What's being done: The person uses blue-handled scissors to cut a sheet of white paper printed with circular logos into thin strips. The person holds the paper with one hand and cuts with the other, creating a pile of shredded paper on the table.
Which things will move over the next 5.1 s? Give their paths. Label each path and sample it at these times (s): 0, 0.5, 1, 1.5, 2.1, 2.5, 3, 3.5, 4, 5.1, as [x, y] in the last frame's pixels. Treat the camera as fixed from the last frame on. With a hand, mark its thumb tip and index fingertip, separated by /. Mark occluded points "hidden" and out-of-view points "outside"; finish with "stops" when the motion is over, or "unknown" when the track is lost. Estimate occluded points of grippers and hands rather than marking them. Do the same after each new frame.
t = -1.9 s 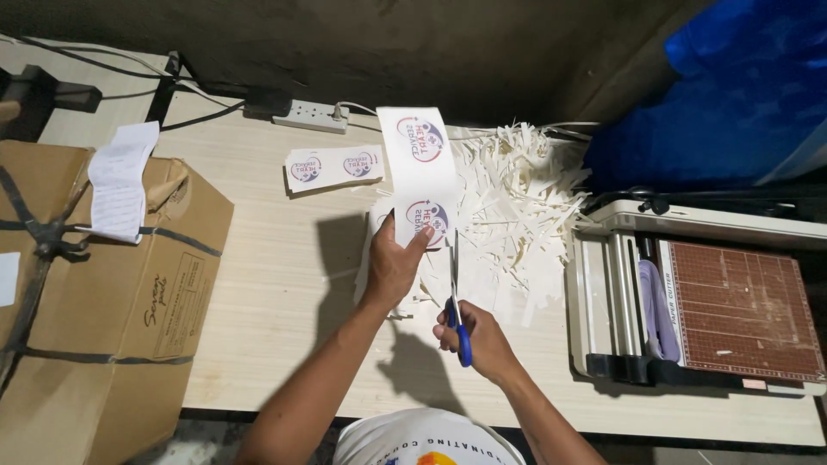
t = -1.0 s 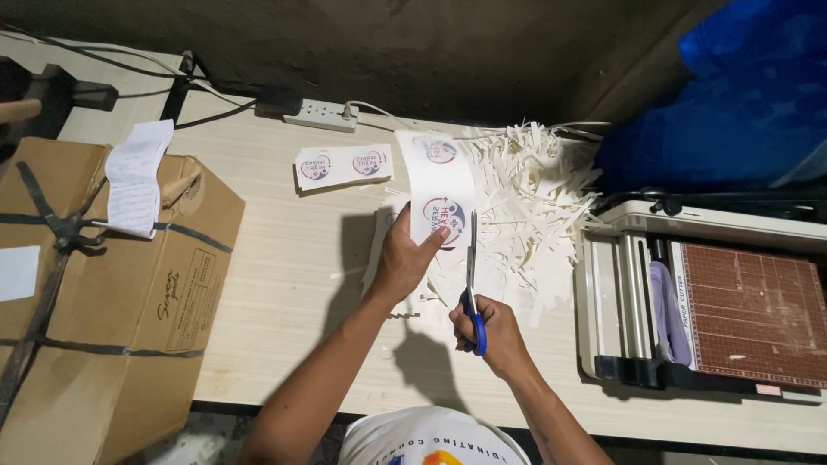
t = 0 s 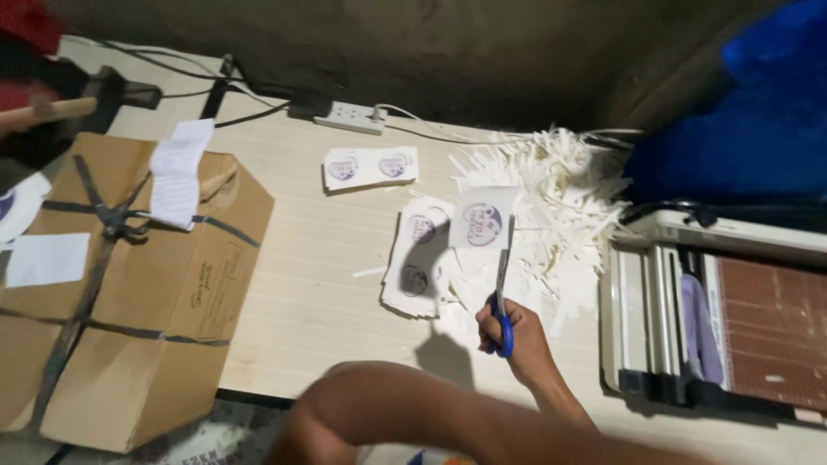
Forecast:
blue-handled scissors: [500, 292] [499, 293] [501, 300] [500, 296] [500, 292] [499, 290] [508, 281] [508, 277] [518, 263] [531, 251]
white paper sheet with two logos: [483, 216] [481, 212] [488, 187] [484, 188] [483, 188] [478, 188] [489, 209] [486, 209] [493, 219] [500, 237]
left hand: [626, 436]/[642, 386] [446, 213]/[468, 228] [484, 229]/[470, 195] [477, 236]/[466, 206] [480, 236]/[467, 204] [476, 235]/[464, 203] [481, 252]/[469, 222] [480, 252]/[468, 221] [485, 265]/[472, 232] [488, 276]/[480, 243]
right hand: [481, 316]/[481, 319] [478, 318]/[480, 322] [476, 323]/[482, 324] [474, 321]/[480, 322] [477, 314]/[480, 323] [474, 315]/[481, 323] [481, 301]/[484, 307] [480, 298]/[485, 307] [492, 280]/[491, 291] [502, 263]/[497, 267]

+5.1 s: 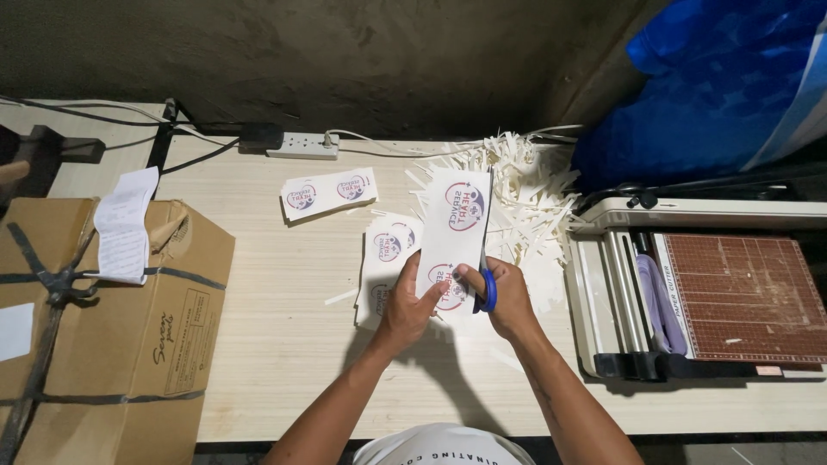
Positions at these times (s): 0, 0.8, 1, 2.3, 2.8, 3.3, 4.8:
blue-handled scissors: [485, 251] [533, 233] [510, 241] [451, 298] [459, 289] [459, 287] [452, 305]
white paper sheet with two logos: [454, 242] [436, 260] [416, 267] [375, 246] [392, 257] [390, 254] [413, 196]
left hand: [447, 281]/[435, 249] [372, 247]/[396, 232] [440, 296]/[444, 277] [427, 244]/[425, 237] [439, 261]/[438, 255] [438, 261]/[436, 255] [425, 244]/[415, 228]
right hand: [459, 266]/[456, 270] [499, 256]/[506, 260] [477, 264]/[484, 271] [433, 325]/[442, 334] [437, 314]/[445, 322] [438, 312]/[447, 324] [432, 331]/[439, 334]

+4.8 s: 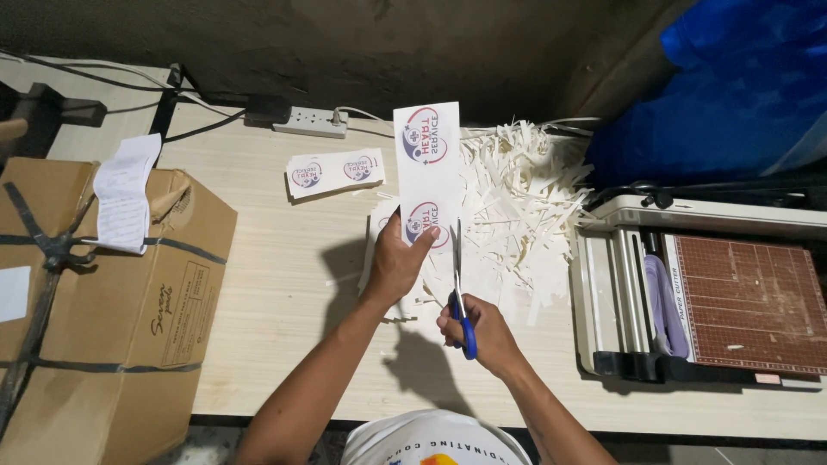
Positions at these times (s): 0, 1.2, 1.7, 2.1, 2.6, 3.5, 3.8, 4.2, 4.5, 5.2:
blue-handled scissors: [459, 292] [466, 278] [467, 275] [476, 263] [473, 262] [486, 252] [485, 251] [482, 262] [499, 267] [473, 292]
white paper sheet with two logos: [428, 178] [445, 197] [444, 198] [451, 211] [447, 213] [459, 231] [458, 231] [438, 242] [431, 270] [355, 194]
left hand: [437, 229]/[427, 211] [449, 245]/[440, 225] [449, 248]/[440, 227] [454, 261]/[445, 245] [451, 260]/[445, 243] [460, 280]/[455, 261] [459, 281]/[453, 261] [441, 268]/[439, 253] [396, 253]/[397, 243] [325, 214]/[327, 210]
right hand: [437, 317]/[444, 320] [442, 302]/[448, 309] [444, 298]/[452, 307] [451, 284]/[455, 291] [448, 281]/[457, 295] [461, 266]/[459, 272] [459, 268]/[459, 276] [452, 293]/[458, 290] [474, 295]/[480, 294] [461, 309]/[483, 312]

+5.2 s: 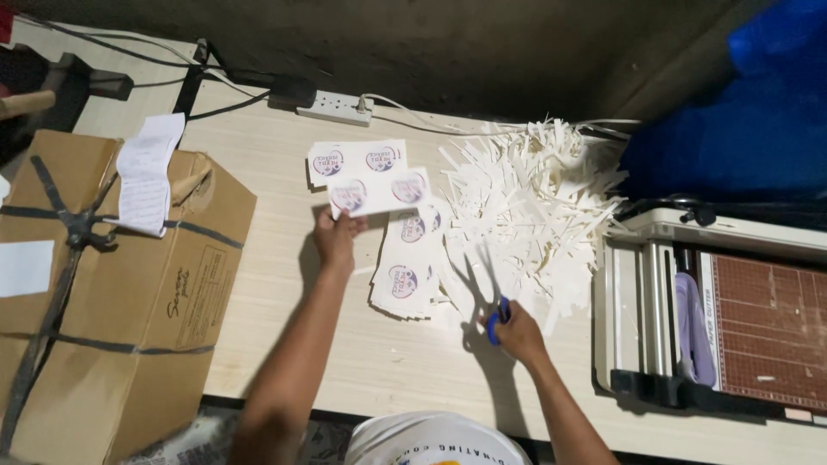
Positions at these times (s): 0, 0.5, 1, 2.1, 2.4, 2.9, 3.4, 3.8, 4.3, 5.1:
blue-handled scissors: [491, 301] [486, 300] [484, 298] [480, 297] [479, 296] [500, 277] [518, 254] [490, 289] [476, 300] [480, 298]
white paper sheet with two logos: [379, 192] [355, 157] [359, 172] stops
white paper sheet with two logos: [406, 256] [406, 256] [406, 256] [406, 264] [406, 259] [423, 238] [444, 265] [419, 246] stops
left hand: [346, 210]/[348, 206] [326, 173]/[318, 172] [400, 260]/[376, 242] [384, 259]/[373, 250] [384, 254]/[376, 250] [410, 247]/[405, 240] [468, 277]/[461, 266] [459, 251]/[454, 244] [462, 247]/[457, 241] [468, 248]/[463, 243]
right hand: [478, 318]/[500, 323] [479, 322]/[496, 322] [474, 322]/[496, 325] [483, 324]/[495, 320] [483, 323]/[496, 317] [487, 283]/[480, 293] [488, 271]/[491, 270] [464, 314]/[470, 309] [453, 325]/[457, 325] [459, 320]/[465, 329]

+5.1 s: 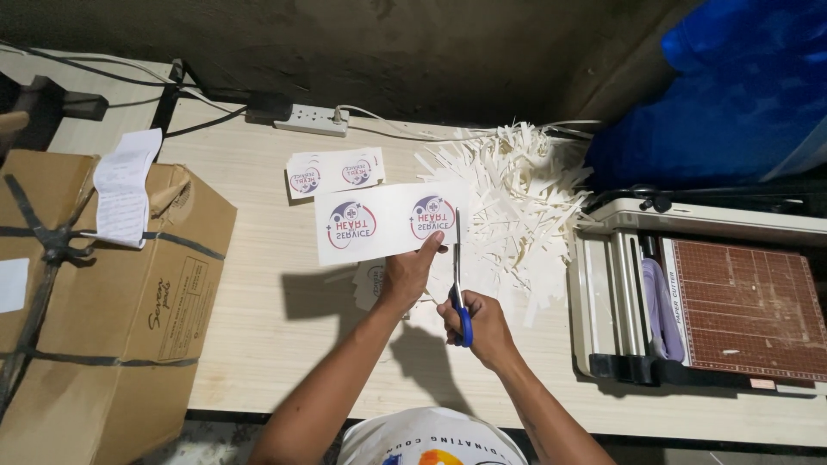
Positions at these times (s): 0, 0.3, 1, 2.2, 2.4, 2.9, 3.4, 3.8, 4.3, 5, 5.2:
blue-handled scissors: [457, 283] [467, 276] [471, 274] [469, 283] [455, 294] [455, 288] [457, 286] [464, 276] [464, 275] [473, 263] [473, 263]
white paper sheet with two logos: [390, 221] [403, 229] [408, 233] [423, 215] [412, 180] [418, 187] [420, 182] [438, 190] [436, 192] [448, 210] [448, 211]
left hand: [442, 235]/[438, 232] [452, 247]/[445, 244] [457, 252]/[454, 248] [430, 239]/[421, 232] [429, 229]/[422, 212] [432, 231]/[425, 217] [436, 230]/[429, 211] [443, 242]/[437, 224] [443, 245]/[436, 228] [451, 263]/[447, 243] [451, 263]/[445, 244]
right hand: [438, 305]/[445, 314] [447, 298]/[449, 304] [452, 296]/[456, 306] [448, 309]/[449, 305] [437, 322]/[441, 320] [436, 312]/[442, 317] [440, 310]/[446, 320] [443, 300]/[448, 307] [443, 297]/[451, 309] [450, 284]/[452, 291] [450, 282]/[455, 296]

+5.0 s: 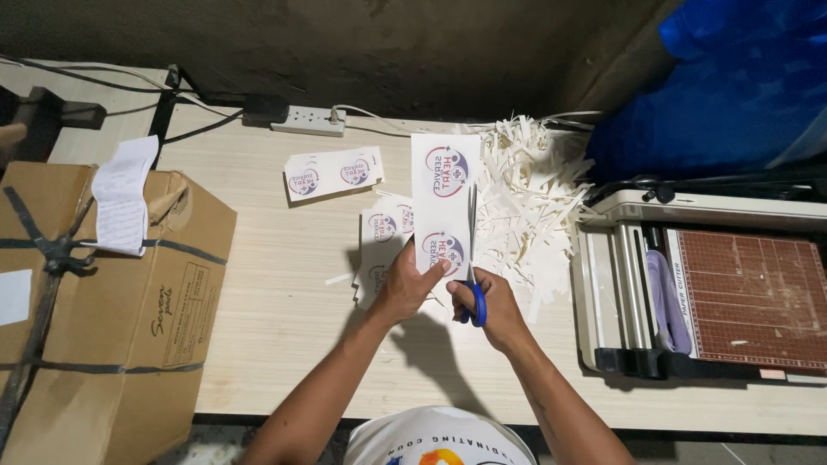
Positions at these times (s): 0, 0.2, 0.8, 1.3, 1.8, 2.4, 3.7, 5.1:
blue-handled scissors: [472, 262] [472, 262] [484, 250] [486, 246] [487, 248] [499, 239] [469, 282] [471, 275]
white paper sheet with two logos: [445, 209] [445, 211] [455, 224] [457, 227] [457, 227] [456, 237] [378, 231] [404, 236]
left hand: [450, 263]/[445, 242] [449, 263]/[443, 243] [462, 275]/[454, 257] [457, 280]/[454, 257] [459, 281]/[454, 258] [451, 286]/[449, 259] [437, 236]/[431, 231] [455, 248]/[450, 248]
right hand: [449, 284]/[451, 291] [449, 283]/[454, 296] [459, 267]/[459, 275] [461, 263]/[456, 262] [460, 262]/[460, 269] [475, 256]/[478, 259] [446, 309]/[449, 307] [447, 299]/[453, 305]

